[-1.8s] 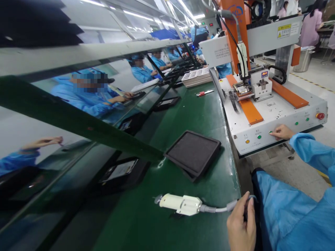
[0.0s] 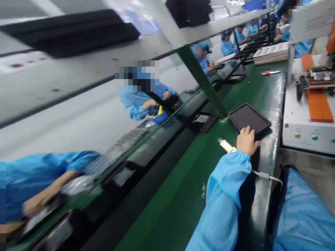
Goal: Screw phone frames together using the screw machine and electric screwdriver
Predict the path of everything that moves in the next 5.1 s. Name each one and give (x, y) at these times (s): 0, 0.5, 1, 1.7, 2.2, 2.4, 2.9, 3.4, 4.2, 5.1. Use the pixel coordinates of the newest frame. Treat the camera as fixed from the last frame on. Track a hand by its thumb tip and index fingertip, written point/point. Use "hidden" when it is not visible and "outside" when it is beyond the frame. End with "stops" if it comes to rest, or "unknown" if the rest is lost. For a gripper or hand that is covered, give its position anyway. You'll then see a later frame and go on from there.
black foam tray: (249, 121) (221, 120) outside outside outside outside outside outside hidden hidden
left hand: (257, 142)/(254, 133) (221, 154)/(221, 142) outside outside outside outside outside outside unknown

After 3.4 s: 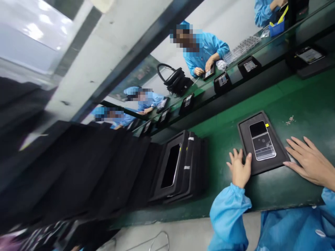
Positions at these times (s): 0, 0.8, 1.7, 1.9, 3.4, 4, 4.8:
black foam tray: (262, 143) (159, 167) (179, 130) hidden hidden hidden hidden
black foam tray: (311, 59) (311, 59) (311, 59) (293, 67) outside outside outside
phone with yellow tab: (262, 141) (168, 163) hidden hidden hidden hidden hidden
phone with yellow tab: (310, 55) (310, 55) (310, 55) (290, 64) outside outside hidden
left hand: (249, 153)/(243, 148) (130, 182)/(136, 176) (274, 106)/(272, 101) (300, 87)/(308, 82) outside outside outside
right hand: (288, 162)/(286, 150) (288, 175)/(284, 155) (292, 161)/(291, 150) (289, 159)/(292, 148) outside outside unknown

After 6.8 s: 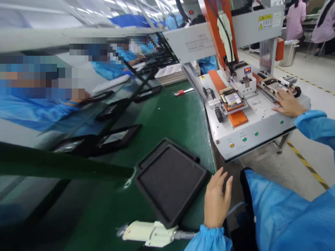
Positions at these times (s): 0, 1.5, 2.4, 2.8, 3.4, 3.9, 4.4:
right hand: (272, 109)/(274, 95) (261, 119)/(266, 130) (260, 121)/(265, 131) stops

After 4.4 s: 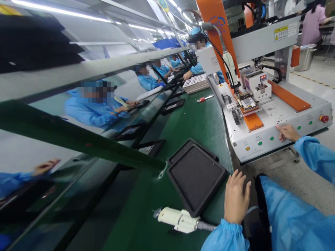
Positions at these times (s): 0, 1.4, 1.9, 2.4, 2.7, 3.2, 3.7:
black foam tray: (197, 178) hidden outside hidden hidden hidden hidden

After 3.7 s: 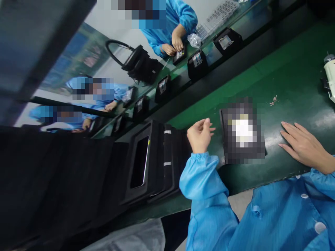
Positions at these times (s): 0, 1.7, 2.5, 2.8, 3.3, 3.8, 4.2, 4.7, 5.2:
black foam tray: (242, 132) (242, 132) (242, 132) (242, 132) (222, 133) (124, 168) (127, 162) hidden hidden
black foam tray: outside outside outside outside outside outside outside outside (282, 30)
phone with yellow tab: (242, 130) (244, 125) (227, 124) (239, 129) (222, 129) (131, 162) (134, 155) hidden hidden
phone with yellow tab: outside outside outside outside outside outside outside outside (282, 26)
left hand: (209, 118)/(209, 120) (253, 123)/(244, 102) (232, 125)/(226, 110) (226, 132)/(215, 124) (200, 143)/(197, 142) (88, 186)/(83, 181) (155, 169)/(144, 162) (263, 64)/(257, 64) (299, 43)/(307, 38)
right hand: (282, 143)/(279, 135) (283, 143)/(283, 136) (284, 144)/(282, 138) (284, 143)/(283, 138) (287, 147)/(282, 142) (287, 148)/(281, 142) (285, 148)/(282, 141) (301, 141)/(299, 135) (292, 124)/(295, 129)

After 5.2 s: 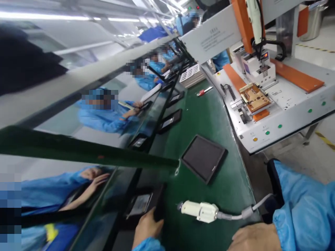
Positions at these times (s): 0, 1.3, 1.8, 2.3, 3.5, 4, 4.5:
black foam tray: (142, 206) (162, 206) (205, 159) (201, 162) stops
phone with yellow tab: (139, 204) (154, 206) (202, 157) (198, 158) (249, 156) (248, 86) (251, 95)
left hand: (155, 221)/(158, 206) (168, 235)/(160, 230) (214, 170)/(209, 165) (202, 168)/(202, 157) (282, 180)/(281, 169) (255, 198)/(250, 189) (255, 197)/(250, 188)
right hand: outside outside outside outside (226, 157)/(231, 149) (231, 76)/(241, 68) (239, 89)/(248, 81)

